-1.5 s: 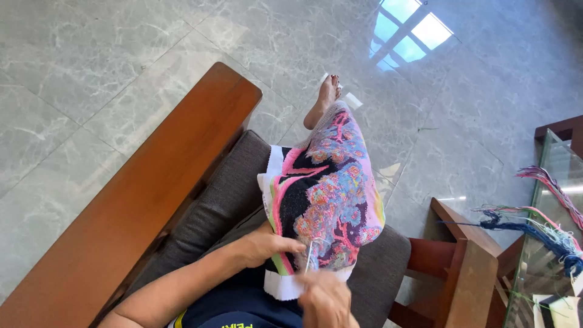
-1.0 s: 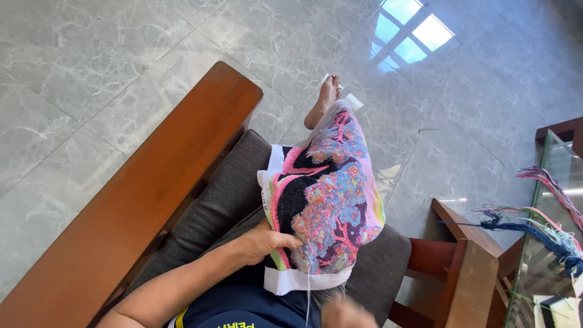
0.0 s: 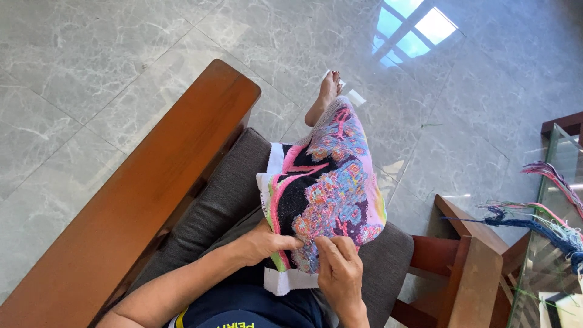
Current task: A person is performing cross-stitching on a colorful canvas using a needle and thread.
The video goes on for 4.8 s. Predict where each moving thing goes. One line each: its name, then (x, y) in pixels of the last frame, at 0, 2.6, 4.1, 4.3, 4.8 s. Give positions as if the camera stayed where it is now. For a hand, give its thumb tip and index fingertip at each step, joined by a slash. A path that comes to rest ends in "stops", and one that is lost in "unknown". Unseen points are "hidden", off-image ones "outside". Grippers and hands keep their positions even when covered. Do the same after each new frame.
needle with white thread: (312, 240) (356, 286) (317, 236) stops
right hand: (320, 245)/(318, 239) (449, 298)/(438, 313) (319, 246)/(317, 239) stops

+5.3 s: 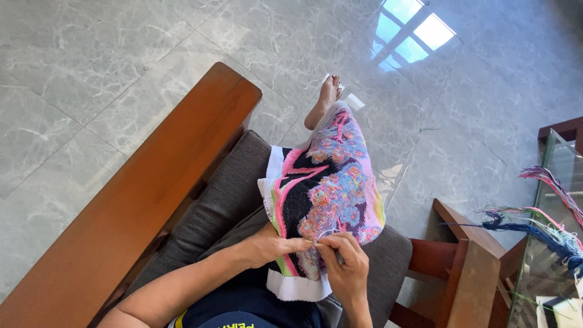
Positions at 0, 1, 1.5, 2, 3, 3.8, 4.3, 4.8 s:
needle with white thread: (318, 239) (359, 279) (314, 237) stops
left hand: (313, 244)/(317, 220) (304, 249)/(311, 219) (312, 242)/(312, 213) (310, 242)/(310, 214) (309, 242)/(308, 212) (308, 240)/(311, 215) (309, 241)/(316, 223) (307, 242)/(315, 224)
right hand: (320, 244)/(322, 241) (413, 291)/(407, 303) (320, 248)/(319, 237) (320, 249)/(319, 239) (319, 245)/(317, 238) (318, 239)/(315, 238) (317, 239)/(317, 241) (317, 237)/(316, 243)

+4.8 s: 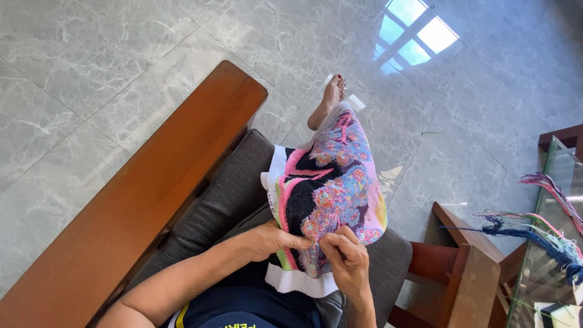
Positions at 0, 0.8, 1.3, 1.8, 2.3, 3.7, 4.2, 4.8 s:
needle with white thread: (318, 241) (320, 248) (302, 269) (360, 283) (322, 241) (319, 238) (323, 244) (313, 261)
left hand: (312, 245)/(320, 227) (318, 256)/(321, 225) (304, 256)/(315, 233) (306, 251)/(315, 224) (311, 245)/(313, 221) (314, 241)/(316, 218) (316, 245)/(319, 223) (310, 257)/(317, 224)
right hand: (323, 241)/(321, 247) (326, 251)/(324, 243) (298, 307)/(299, 315) (410, 291)/(396, 299) (325, 253)/(322, 245) (324, 246)/(321, 243) (328, 247)/(327, 249) (306, 296)/(301, 296)

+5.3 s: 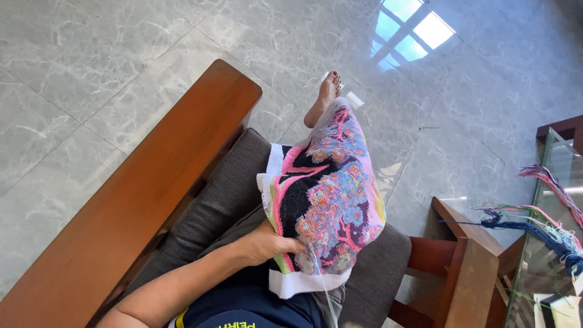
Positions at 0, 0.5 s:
needle with white thread: (324, 290) (312, 247)
right hand: (347, 301)/(347, 304) (318, 253)/(319, 244)

